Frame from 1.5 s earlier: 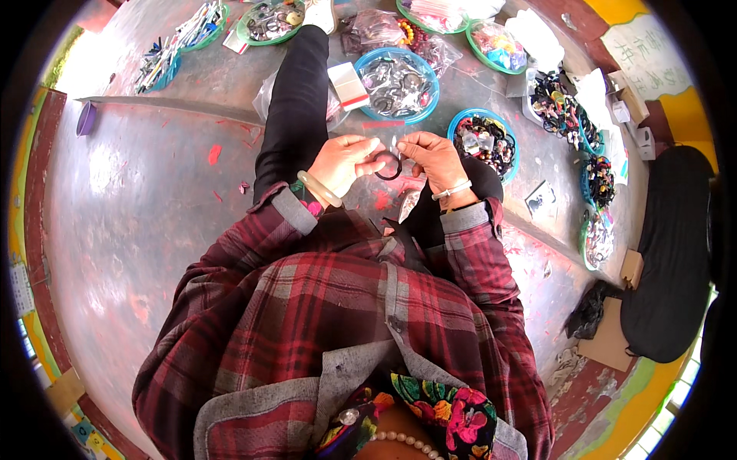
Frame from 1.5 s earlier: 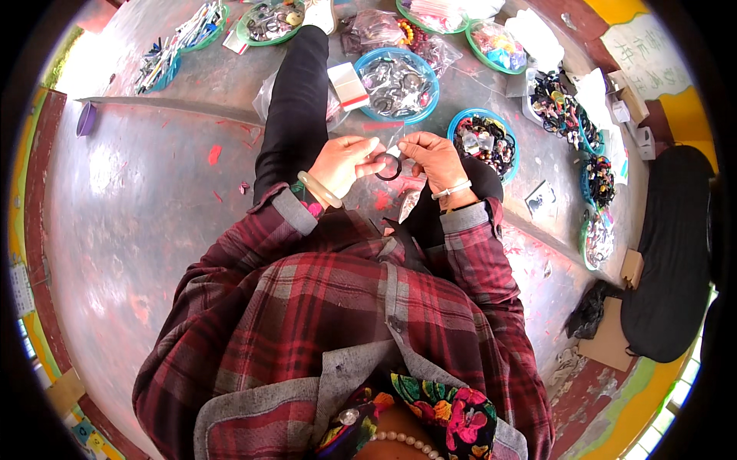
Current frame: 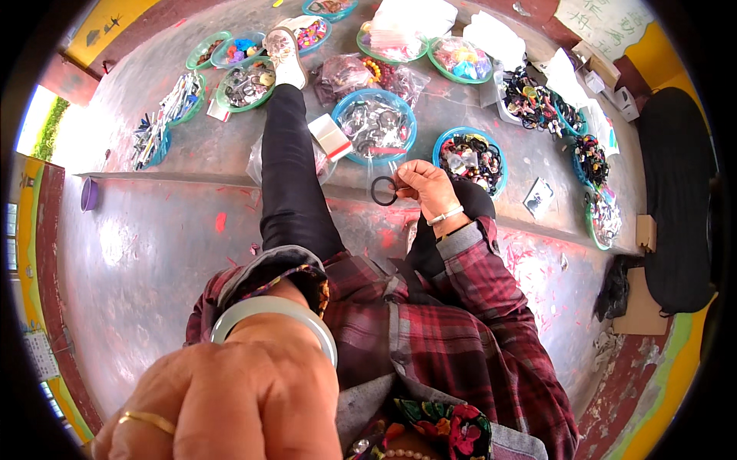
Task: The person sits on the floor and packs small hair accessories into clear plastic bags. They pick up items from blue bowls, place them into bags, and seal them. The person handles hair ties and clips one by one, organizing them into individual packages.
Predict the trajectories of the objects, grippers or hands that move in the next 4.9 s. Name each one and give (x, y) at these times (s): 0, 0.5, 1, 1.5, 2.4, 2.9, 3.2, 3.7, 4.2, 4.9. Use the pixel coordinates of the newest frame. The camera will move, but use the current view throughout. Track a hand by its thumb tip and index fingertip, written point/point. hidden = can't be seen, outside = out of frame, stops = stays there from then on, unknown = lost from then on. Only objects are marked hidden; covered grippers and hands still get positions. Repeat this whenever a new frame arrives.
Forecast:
left hand: outside (364, 155)/(369, 144) (368, 158)/(379, 152) (372, 170)/(381, 163) (380, 187)/(388, 177) (379, 191)/(388, 181) (379, 190)/(387, 181) (379, 191)/(388, 182) (379, 180)/(381, 177) (379, 182)/(381, 178)
right hand: (403, 169)/(400, 173) (406, 164)/(402, 166) (403, 167)/(397, 169) (403, 170)/(403, 162) (394, 183)/(393, 177) stops

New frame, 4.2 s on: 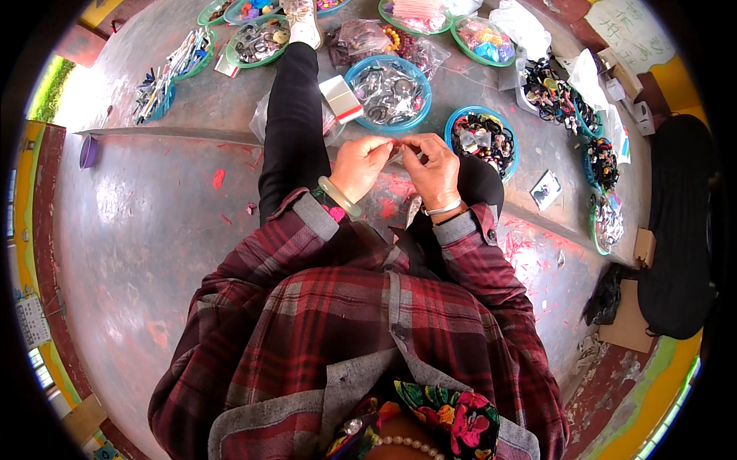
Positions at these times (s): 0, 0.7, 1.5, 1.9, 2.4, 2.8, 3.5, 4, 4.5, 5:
clear plastic bag with black hair tie: (396, 156) (396, 158) (400, 160) (397, 161) (369, 161) (371, 167) (391, 176) (398, 181) (398, 185) (400, 189)
thin red peel-off strip: hidden hidden hidden (404, 149) (487, 151) hidden hidden hidden hidden hidden
left hand: (390, 146)/(392, 143) (391, 148)/(393, 145) (391, 156)/(397, 148) (389, 151)/(392, 148) (364, 137)/(375, 136) (369, 144)/(379, 143) (376, 143)/(392, 142) (383, 147)/(398, 144) (394, 159)/(401, 158) (393, 158)/(403, 159)
right hand: (406, 148)/(405, 142) (403, 150)/(403, 143) (405, 152)/(406, 148) (411, 146)/(410, 146) (508, 154)/(506, 154) (504, 267)/(503, 268) (485, 173)/(485, 157) (419, 168)/(419, 164) stops

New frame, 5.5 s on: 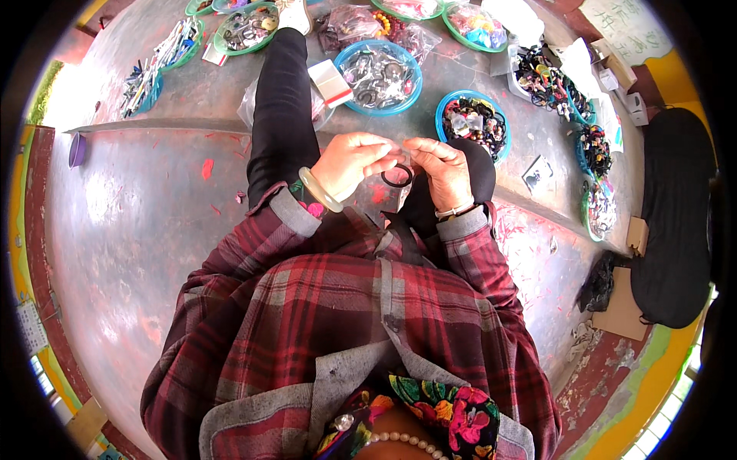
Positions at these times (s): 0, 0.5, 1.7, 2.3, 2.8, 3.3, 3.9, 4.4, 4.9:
clear plastic bag with black hair tie: (396, 174) (396, 172) (395, 172) (393, 170) (391, 177) (385, 158) (393, 63) stops
left hand: (382, 144)/(394, 146) (380, 141)/(391, 141) (384, 139)/(395, 143) (389, 166)/(387, 151) (381, 166)/(378, 162) (370, 139)/(372, 141) (350, 100)/(353, 101) (328, 79)/(322, 73) (324, 78)/(318, 66)
right hand: (415, 154)/(410, 143) (415, 157)/(406, 151) (412, 154)/(411, 155) (398, 163)/(399, 162) (400, 165)/(399, 163) (420, 142)/(414, 142) (411, 146)/(405, 149) (405, 152)/(400, 155) (398, 155)/(394, 157)

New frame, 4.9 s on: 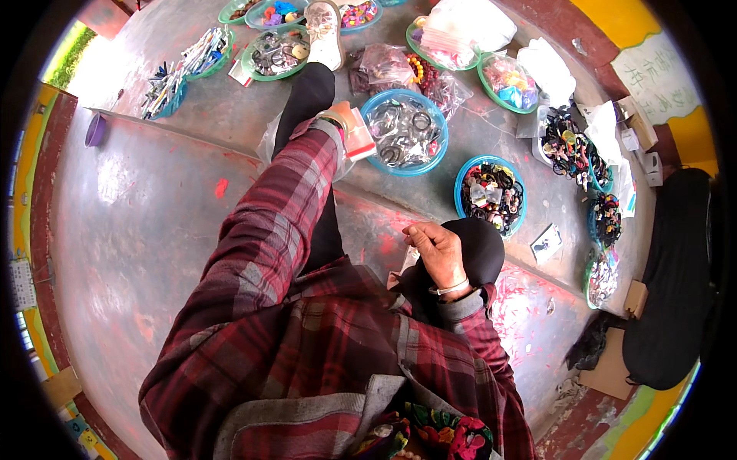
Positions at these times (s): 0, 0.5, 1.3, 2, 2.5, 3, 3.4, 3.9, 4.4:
stack of clear plastic bags with red strips: (357, 133) (356, 141) (405, 223) (395, 217) (405, 239) stops
left hand: (348, 121)/(344, 105) (348, 125)/(346, 123) (393, 178)/(391, 172) (397, 213)/(404, 205) (406, 236)/(413, 225) stops
right hand: (412, 232)/(408, 231) (408, 230)/(405, 231) (419, 219)/(413, 215) (420, 214)/(420, 210) (422, 216)/(423, 223) (422, 215)/(424, 221) (418, 219)/(427, 217) (420, 219)/(427, 212) (419, 221)/(422, 218)

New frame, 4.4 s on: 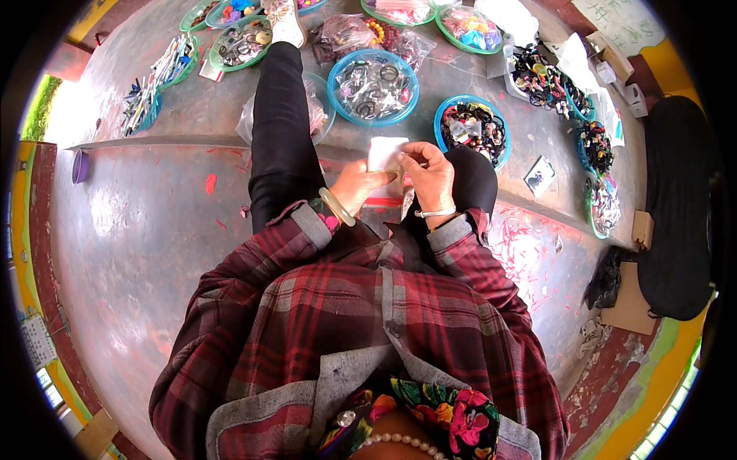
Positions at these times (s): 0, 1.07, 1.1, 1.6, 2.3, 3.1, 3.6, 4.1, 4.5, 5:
stack of clear plastic bags with red strips: (386, 168) (374, 188) (374, 188) (368, 177) (333, 94) (322, 98) stops
empty clear plastic bag with red strip: hidden hidden hidden (399, 176) (403, 163) (395, 154) (374, 156) (377, 164) stops
left hand: (393, 174)/(399, 165) (382, 214)/(398, 186) (382, 214)/(398, 186) (375, 200)/(388, 175) (333, 100)/(332, 93) (389, 164)/(398, 159) (357, 138)/(365, 138) (359, 139)/(368, 144) (364, 146)/(371, 143) (365, 143)/(371, 144)
right hand: (401, 156)/(403, 153) (391, 171)/(391, 163) (391, 171)/(391, 163) (414, 155)/(413, 154) (418, 147)/(417, 148) (428, 140)/(423, 142) (389, 168)/(385, 173) (388, 173)/(382, 178) stops

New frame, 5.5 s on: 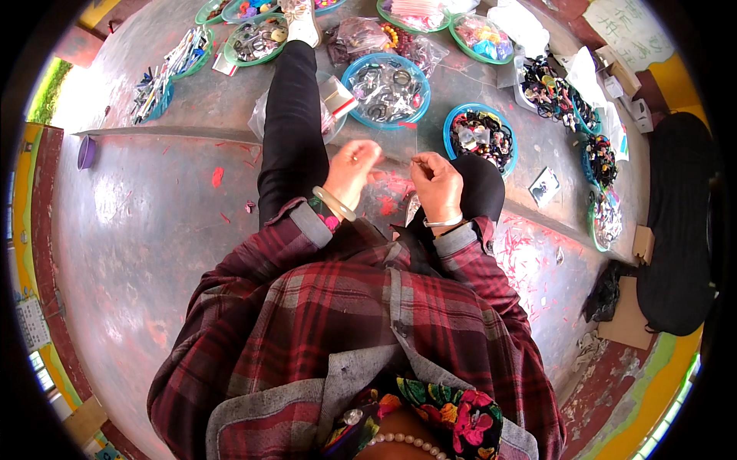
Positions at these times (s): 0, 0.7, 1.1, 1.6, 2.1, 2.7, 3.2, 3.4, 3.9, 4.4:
empty clear plastic bag with red strip: (396, 155) (396, 161) (395, 167) (393, 169) (391, 170) (404, 159) (403, 157) (403, 157) stops
left hand: (376, 149)/(380, 145) (384, 154)/(391, 159) (380, 135)/(387, 141) (386, 151)/(387, 146) (387, 155)/(387, 140) (393, 161)/(395, 161) (386, 163)/(393, 161) (386, 162)/(394, 160) (387, 159)/(397, 161) (387, 161)/(391, 162)
right hand: (414, 165)/(416, 161) (411, 167)/(408, 164) (401, 176)/(398, 174) (401, 177)/(397, 175) (400, 179)/(396, 178) (412, 165)/(409, 165) (410, 171)/(408, 170) (410, 171)/(410, 172) (406, 174)/(413, 176) (405, 175)/(410, 176)

